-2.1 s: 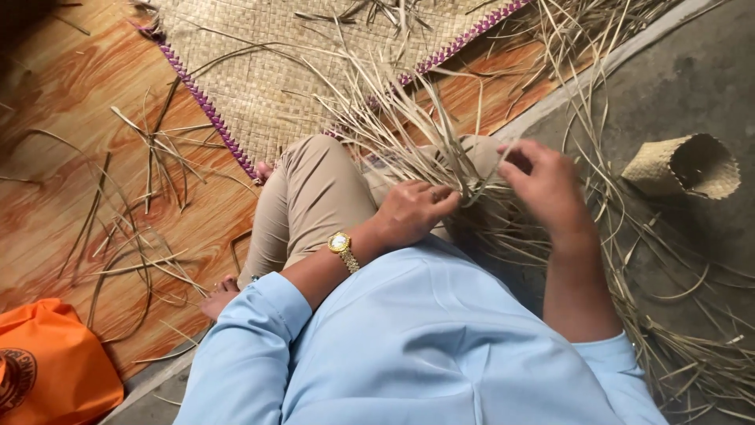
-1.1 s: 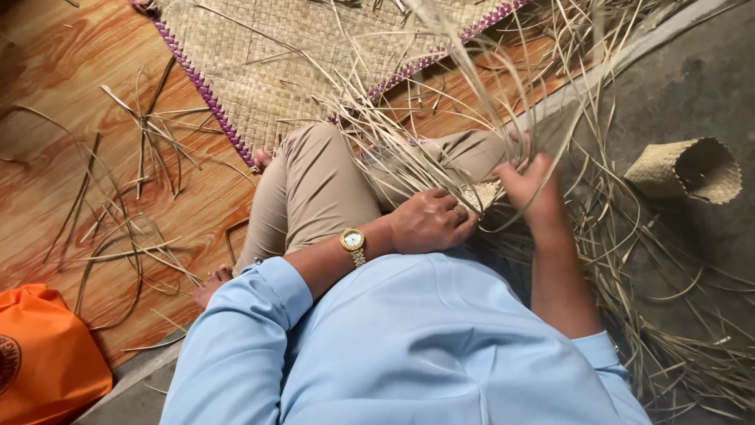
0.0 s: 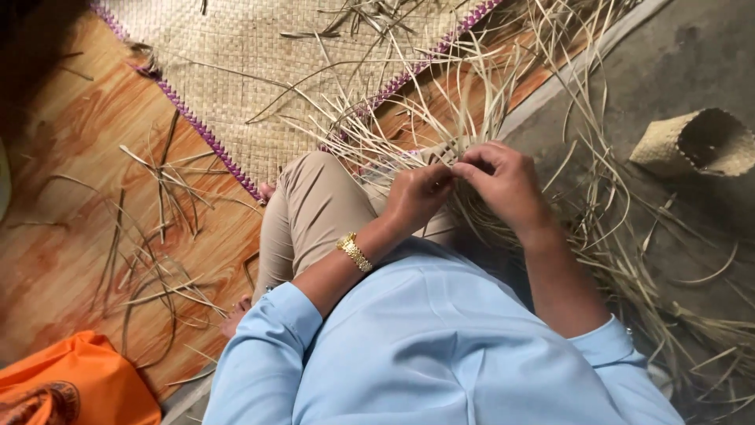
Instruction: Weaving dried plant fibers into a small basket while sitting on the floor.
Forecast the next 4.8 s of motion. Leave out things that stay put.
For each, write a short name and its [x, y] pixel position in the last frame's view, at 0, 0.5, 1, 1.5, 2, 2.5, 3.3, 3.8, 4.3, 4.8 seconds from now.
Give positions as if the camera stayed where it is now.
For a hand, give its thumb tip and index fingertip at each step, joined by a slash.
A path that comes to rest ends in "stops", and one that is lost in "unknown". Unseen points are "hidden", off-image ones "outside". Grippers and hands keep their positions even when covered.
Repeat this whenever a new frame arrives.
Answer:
partly woven basket with long loose fiber strands: [460, 163] [452, 169] [462, 181] [464, 191] [463, 194] [460, 192] [464, 193] [467, 190] [467, 196] [473, 196]
left hand: [455, 187]/[454, 176] [436, 175]/[434, 168] [438, 186]/[438, 178] [450, 197]/[447, 186] [453, 199]/[448, 190] [451, 198]/[449, 188] [452, 202]/[452, 194] [458, 202]/[457, 196] [455, 202]/[455, 194] [448, 201]/[452, 194]
right hand: [455, 171]/[462, 165] [449, 208]/[453, 206] [476, 196]/[485, 192] [461, 205]/[474, 203] [474, 206]/[477, 199] [464, 215]/[474, 224] [459, 190]/[452, 188] [467, 184]/[464, 170] [472, 216]/[485, 220] [488, 228]/[493, 223]

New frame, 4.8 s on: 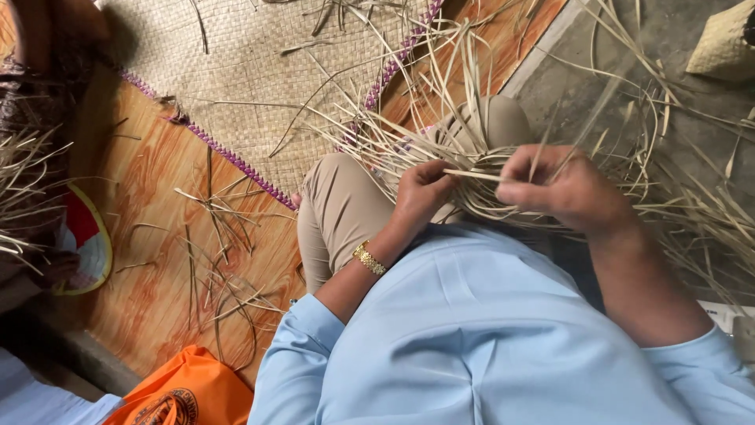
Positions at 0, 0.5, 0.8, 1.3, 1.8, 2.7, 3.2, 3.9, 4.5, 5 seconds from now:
right hand: [494, 204]/[500, 198] [492, 188]/[498, 184] [469, 187]/[477, 186] [470, 183]/[478, 182] [468, 176]/[468, 175] [473, 162]/[477, 161] [459, 218]/[468, 210] [491, 194]/[496, 192] [474, 190]/[473, 190] [466, 180]/[478, 169]

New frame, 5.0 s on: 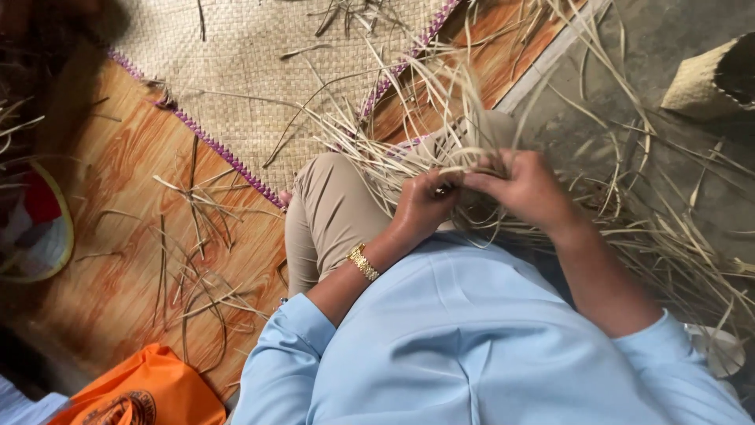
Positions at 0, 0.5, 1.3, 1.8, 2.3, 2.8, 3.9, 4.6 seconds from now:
partly woven basket with long loose fiber strands: [470, 183] [470, 183] [464, 193] [471, 191] [467, 182] [463, 166] [464, 156] [475, 161]
left hand: [462, 192]/[462, 183] [462, 193]/[460, 179] [461, 200]/[458, 195] [463, 202]/[465, 193] [451, 186]/[448, 176] [448, 171]/[450, 160] [338, 134]/[338, 130] [458, 180]/[454, 182]
right hand: [466, 188]/[477, 179] [487, 200]/[499, 191] [471, 218]/[492, 221] [471, 171]/[493, 171] [473, 202]/[493, 197] [535, 181]/[558, 123] [472, 188]/[485, 186] [494, 189]/[502, 188]

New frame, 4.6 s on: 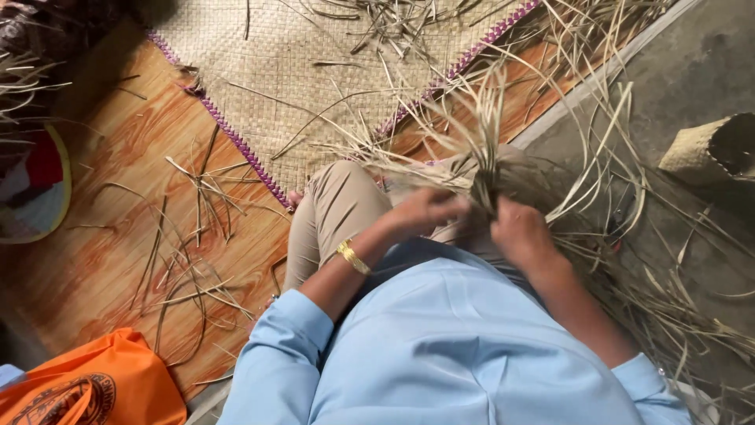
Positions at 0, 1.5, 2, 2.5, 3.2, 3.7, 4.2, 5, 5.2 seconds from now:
partly woven basket with long loose fiber strands: [484, 191] [462, 190] [472, 187] [468, 185] [472, 191] [462, 195] [471, 189] [481, 197] [476, 191]
left hand: [469, 205]/[462, 208] [454, 196]/[453, 193] [464, 180]/[459, 187] [472, 190]/[465, 186] [479, 199]/[473, 202] [458, 201]/[438, 205] [458, 204]/[461, 196] [316, 174]/[336, 131] [450, 192]/[463, 188]
right hand: [496, 221]/[502, 222] [663, 243]/[661, 224] [507, 230]/[514, 203] [486, 207]/[490, 198] [408, 239]/[409, 238] [471, 200]/[472, 194] [471, 196]/[474, 198] [483, 195]/[488, 194] [482, 196]/[485, 192]

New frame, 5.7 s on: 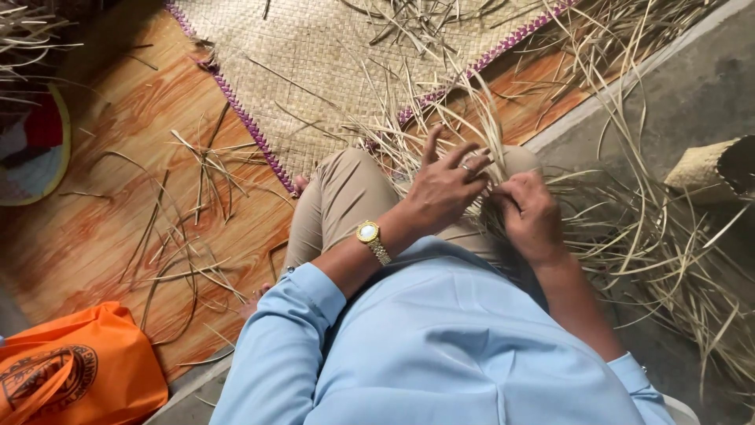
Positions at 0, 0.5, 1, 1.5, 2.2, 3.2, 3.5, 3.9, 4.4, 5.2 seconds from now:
partly woven basket with long loose fiber strands: [491, 195] [495, 192] [491, 202] [489, 202] [486, 204] [465, 197] [465, 200] [471, 198] stops
left hand: [473, 176]/[481, 176] [474, 185]/[489, 185] [377, 51]/[385, 46] [474, 181]/[495, 177] unknown
right hand: [499, 197]/[496, 195] [496, 195]/[501, 195] [496, 205]/[497, 200] [498, 199]/[501, 202] [491, 208]/[489, 208] [476, 204]/[472, 200] [477, 207]/[471, 204] [483, 196]/[480, 194] [480, 209]/[473, 183] [469, 204]/[475, 162]

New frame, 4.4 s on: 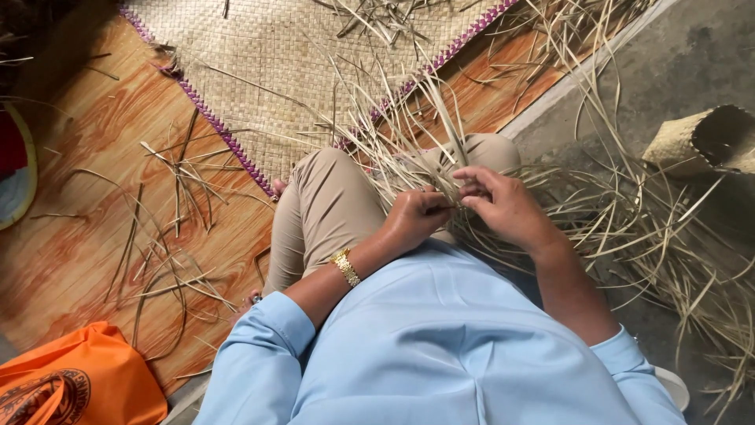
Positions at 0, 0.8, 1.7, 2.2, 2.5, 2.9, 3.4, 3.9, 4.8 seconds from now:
partly woven basket with long loose fiber strands: [453, 192] [456, 189] [454, 196] [455, 197] [455, 196] [466, 207] [465, 171] [479, 178] [477, 179]
left hand: [453, 217]/[450, 213] [456, 217]/[458, 215] [451, 219]/[454, 216] [437, 213]/[446, 215] [458, 223]/[454, 223] [460, 223]/[462, 220] [461, 192]/[460, 191] [472, 201]/[474, 196] [463, 195]/[469, 189]
right hand: [465, 202]/[457, 177] [454, 198]/[458, 156] [464, 214]/[446, 177] [462, 213]/[449, 179] [460, 212]/[449, 179] [474, 189]/[480, 168] [468, 200]/[468, 194] [479, 199]/[485, 197] [478, 213]/[477, 216]

